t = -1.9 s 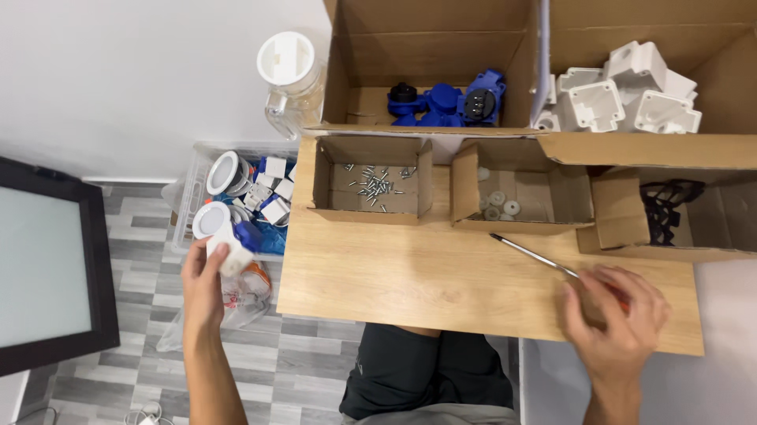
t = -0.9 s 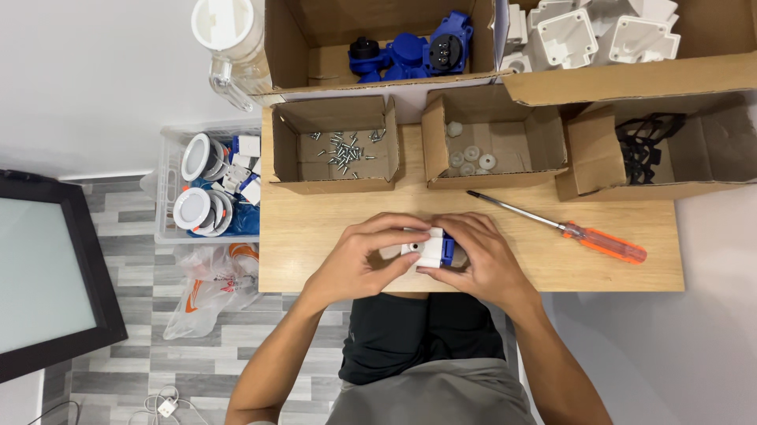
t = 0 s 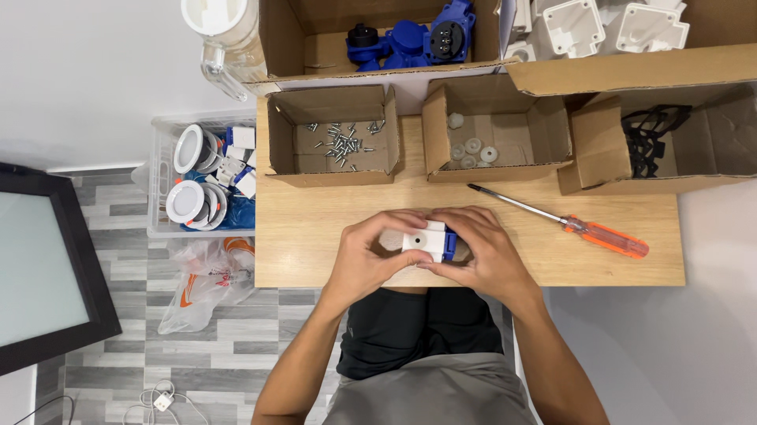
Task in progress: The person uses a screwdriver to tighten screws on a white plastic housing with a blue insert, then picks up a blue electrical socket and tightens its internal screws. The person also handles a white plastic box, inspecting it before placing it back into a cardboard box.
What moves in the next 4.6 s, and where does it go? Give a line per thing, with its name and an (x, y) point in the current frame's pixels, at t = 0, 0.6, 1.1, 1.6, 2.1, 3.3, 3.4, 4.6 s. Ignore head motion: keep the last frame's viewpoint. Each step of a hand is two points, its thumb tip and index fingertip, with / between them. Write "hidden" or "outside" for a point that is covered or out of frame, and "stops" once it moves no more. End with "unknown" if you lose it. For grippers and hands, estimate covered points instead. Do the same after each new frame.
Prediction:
white socket housing with blue insert: (428, 242) (428, 242) (427, 244) (434, 247) (434, 248) (429, 245) (430, 246) (413, 259)
orange-handled screwdriver: (569, 223) (569, 223) (569, 223) (569, 223) (569, 223) (569, 223) (569, 223) (570, 245)
left hand: (432, 259)/(419, 236) (430, 255)/(388, 255) (429, 261)/(430, 227) (421, 252)/(440, 250) (426, 253)/(438, 249) (495, 158)/(517, 153) (497, 167)/(515, 156) (446, 287)/(430, 245)
right hand: (424, 263)/(433, 217) (424, 264)/(431, 218) (423, 265)/(432, 218) (427, 267)/(434, 222) (425, 267)/(434, 221) (427, 270)/(434, 223) (427, 271)/(435, 223) (580, 262)/(598, 254)

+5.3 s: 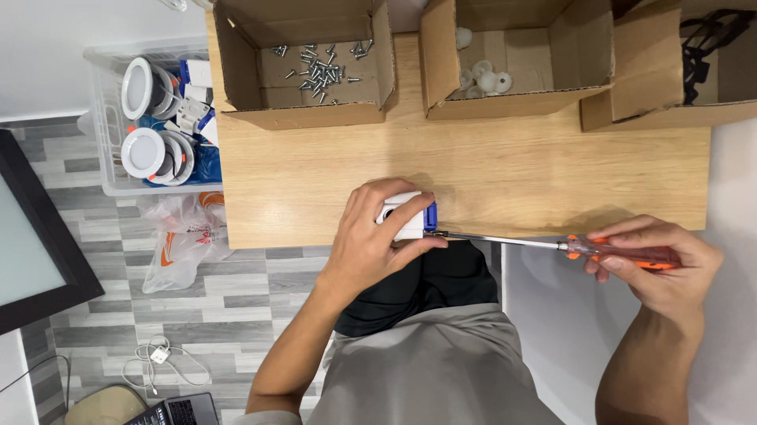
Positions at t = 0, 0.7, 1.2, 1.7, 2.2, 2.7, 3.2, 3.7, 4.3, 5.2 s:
orange-handled screwdriver: (565, 246) (558, 241) (557, 226) (556, 227) (554, 224) (557, 223) (556, 229) (553, 227) (557, 227) (557, 233)
right hand: (605, 260)/(617, 246) (602, 246)/(595, 228) (595, 236)/(604, 233) (605, 231)/(605, 213) (594, 252)/(593, 191) (599, 242)/(615, 227) (606, 227)/(599, 212) (593, 233)/(591, 198) (598, 244)/(622, 222) (592, 259)/(614, 215)

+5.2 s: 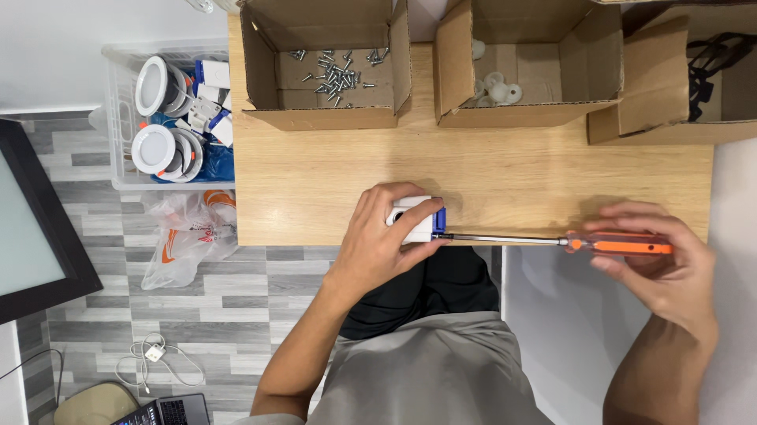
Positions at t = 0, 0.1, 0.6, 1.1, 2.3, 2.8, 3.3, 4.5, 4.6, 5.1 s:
orange-handled screwdriver: (563, 242) (561, 244) (565, 240) (563, 245) (573, 252) (589, 229) (613, 219) (565, 238) stops
left hand: (446, 237)/(437, 203) (447, 237)/(437, 203) (447, 237)/(438, 203) (447, 237)/(437, 203) (446, 244)/(455, 246) (390, 185)/(414, 197) (342, 66)/(333, 41) (447, 247)/(440, 197) (448, 248)/(441, 200) (445, 248)/(447, 207)
right hand: (597, 268)/(620, 225) (604, 253)/(598, 223) (612, 254)/(627, 236) (615, 249)/(607, 231) (616, 270)/(622, 253) (636, 251)/(645, 238) (651, 247)/(661, 235) (624, 255)/(628, 241) stops

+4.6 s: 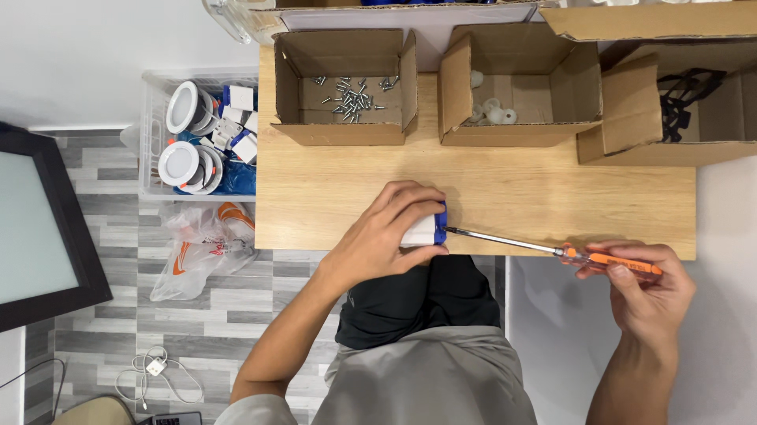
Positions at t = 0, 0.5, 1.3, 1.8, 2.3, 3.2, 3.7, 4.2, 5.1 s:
right hand: (614, 266)/(616, 255) (611, 265)/(614, 255) (607, 255)/(593, 249) (588, 261)/(597, 257) (596, 255)/(599, 238) (598, 264)/(615, 242) (593, 258)/(593, 238) (616, 231)/(579, 249) (597, 264)/(597, 241)

